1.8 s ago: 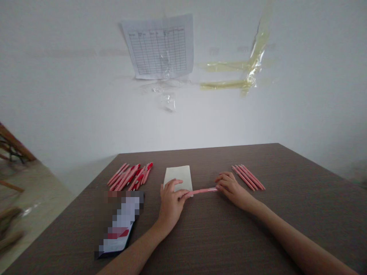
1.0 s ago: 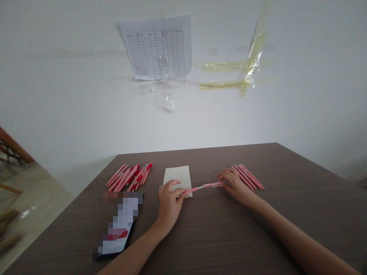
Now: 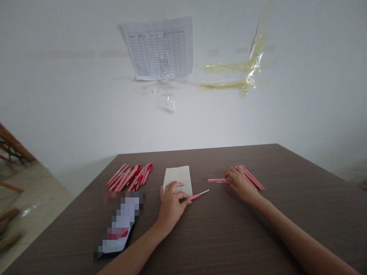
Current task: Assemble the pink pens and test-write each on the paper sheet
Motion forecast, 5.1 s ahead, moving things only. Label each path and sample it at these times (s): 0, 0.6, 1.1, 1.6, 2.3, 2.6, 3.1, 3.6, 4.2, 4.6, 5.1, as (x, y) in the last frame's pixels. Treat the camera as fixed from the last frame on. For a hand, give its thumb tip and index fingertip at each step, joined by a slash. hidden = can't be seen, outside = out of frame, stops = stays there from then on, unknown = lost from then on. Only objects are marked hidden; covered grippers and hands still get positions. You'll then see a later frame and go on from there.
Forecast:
pink pen rear barrel: (218, 180) (217, 181) (217, 181) (212, 193) (210, 197) (211, 196) (213, 195) (215, 192) (215, 183) (215, 183) (213, 186)
left hand: (188, 201)/(189, 200) (188, 200)/(189, 199) (189, 201)/(190, 199) (192, 203)/(193, 200) (195, 206)/(199, 205) (192, 204)/(197, 204) (191, 206)/(195, 208) (192, 206)/(195, 207) (193, 205)/(195, 206) (193, 206)/(196, 206) (195, 204)/(200, 202)
right hand: (224, 180)/(224, 180) (223, 181)/(223, 181) (223, 181)/(223, 181) (218, 191)/(217, 190) (216, 194)/(216, 193) (217, 193)/(217, 193) (218, 194)/(219, 194) (221, 190)/(221, 190) (220, 185)/(222, 185) (219, 185)/(221, 184) (219, 188)/(219, 187)

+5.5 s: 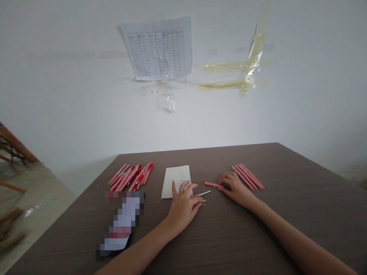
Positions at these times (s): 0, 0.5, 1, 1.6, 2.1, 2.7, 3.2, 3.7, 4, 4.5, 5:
pink pen rear barrel: (214, 185) (218, 183) (222, 181) stops
small pink pen plunger: (202, 204) (214, 202) (218, 191) (212, 187) stops
left hand: (202, 204)/(205, 202) (212, 199)/(217, 200) (215, 188)/(218, 190) (211, 185)/(212, 183) (202, 199)/(202, 192) (192, 199)/(194, 197) (190, 198)/(192, 198) (187, 200)/(190, 199) (187, 199)/(190, 199) (191, 196)/(194, 196) (191, 195)/(194, 195)
right hand: (219, 187)/(219, 186) (222, 185)/(223, 186) (226, 183)/(228, 183) (225, 186)/(229, 186) (222, 187)/(217, 180) (219, 188)/(214, 185) (218, 188)/(213, 183) (221, 186)/(217, 181) (222, 186)/(217, 180) (217, 189)/(212, 184) (217, 189)/(215, 189)

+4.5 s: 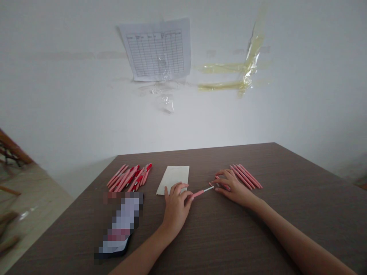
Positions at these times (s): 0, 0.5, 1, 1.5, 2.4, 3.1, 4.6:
pink pen front barrel: (197, 194) (197, 194) (191, 188) (188, 187) (189, 187) (194, 191) (201, 196)
white pen refill: (208, 189) (208, 190) (207, 185) (209, 181) (208, 187) stops
left hand: (191, 196)/(194, 196) (191, 195)/(194, 195) (183, 191)/(186, 191) (182, 190)/(184, 189) (183, 191)/(184, 191) (188, 193)/(190, 193) (195, 196)/(196, 196)
right hand: (216, 188)/(211, 184) (216, 189)/(214, 189) (221, 183)/(217, 182) (220, 180)/(220, 182) (215, 195)/(219, 195) (215, 189)/(213, 189) (209, 199)/(208, 199)

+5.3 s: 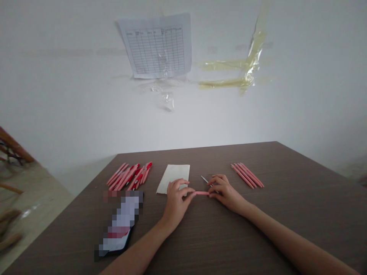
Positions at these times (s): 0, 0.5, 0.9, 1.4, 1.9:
left hand: (194, 192)/(195, 192) (194, 191)/(194, 191) (194, 191)/(194, 190) (193, 189)/(194, 188) (188, 189)/(190, 190)

